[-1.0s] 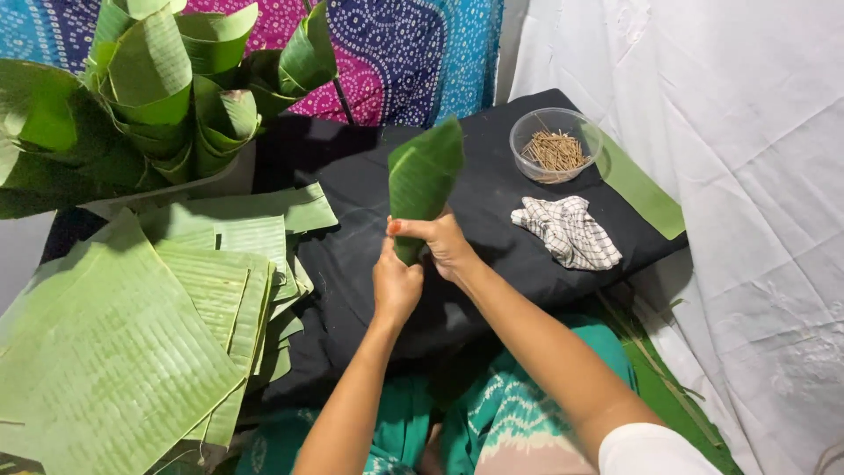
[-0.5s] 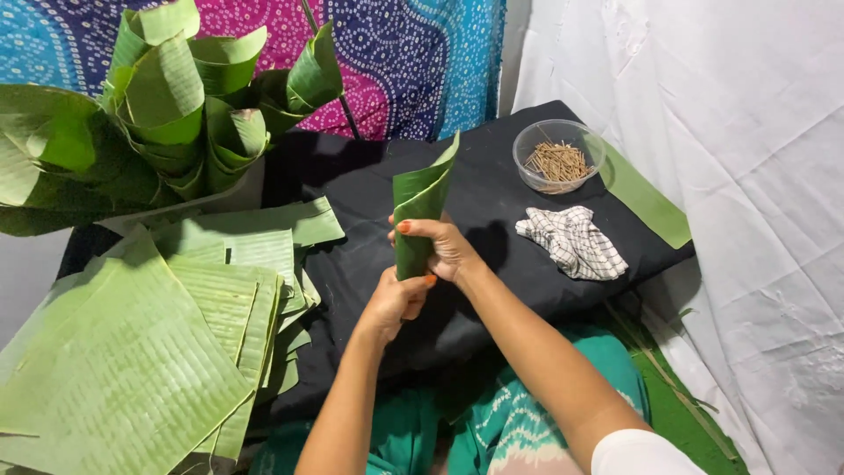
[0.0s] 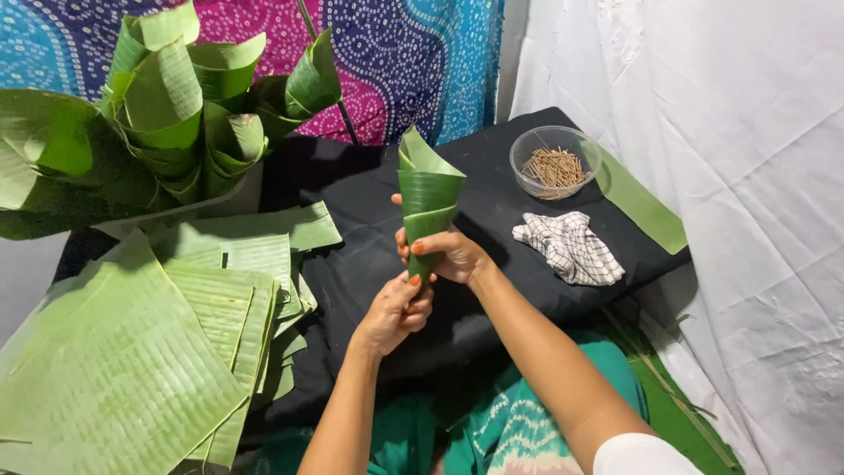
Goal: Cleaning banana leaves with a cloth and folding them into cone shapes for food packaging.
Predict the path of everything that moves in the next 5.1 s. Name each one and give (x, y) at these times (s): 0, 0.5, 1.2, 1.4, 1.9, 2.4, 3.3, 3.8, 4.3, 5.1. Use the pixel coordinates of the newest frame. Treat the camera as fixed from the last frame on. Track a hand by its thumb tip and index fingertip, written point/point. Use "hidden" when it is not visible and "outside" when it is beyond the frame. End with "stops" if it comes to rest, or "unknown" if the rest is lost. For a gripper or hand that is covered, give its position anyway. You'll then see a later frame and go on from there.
rolled banana leaf cone: (427, 207) (428, 197) (393, 230) (393, 237) (397, 244) (409, 241) (405, 222) stops
left hand: (421, 272)/(429, 277) (427, 279)/(424, 279) (404, 251)/(380, 247) (414, 261)/(398, 257) (412, 261)/(405, 249) (417, 252)/(406, 246) (405, 241)/(396, 235) stops
right hand: (413, 250)/(396, 201) (400, 233)/(410, 228) (404, 270)/(397, 236) (402, 276)/(395, 246) (421, 272)/(409, 241) (456, 225)/(447, 221) (502, 181)/(499, 171) (533, 164)/(529, 166) (549, 165)/(554, 165) (523, 172)/(532, 171)

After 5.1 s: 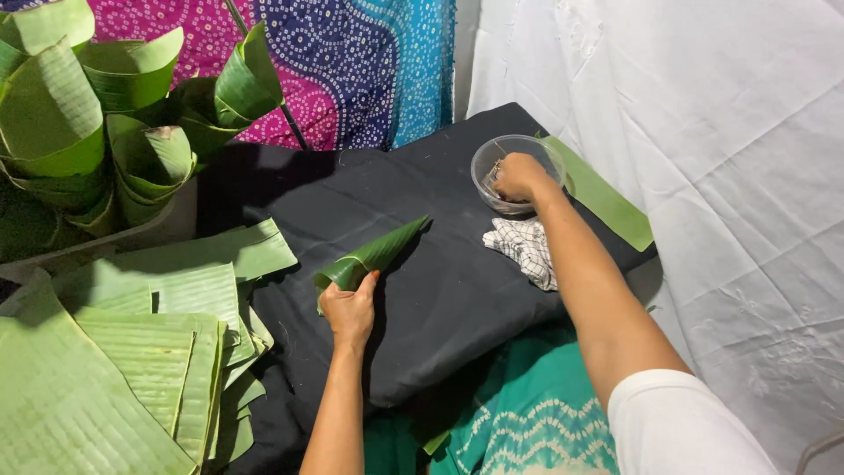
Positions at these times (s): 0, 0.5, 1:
right hand: (499, 186)/(508, 184) (516, 172)/(518, 180) (497, 192)/(506, 190)

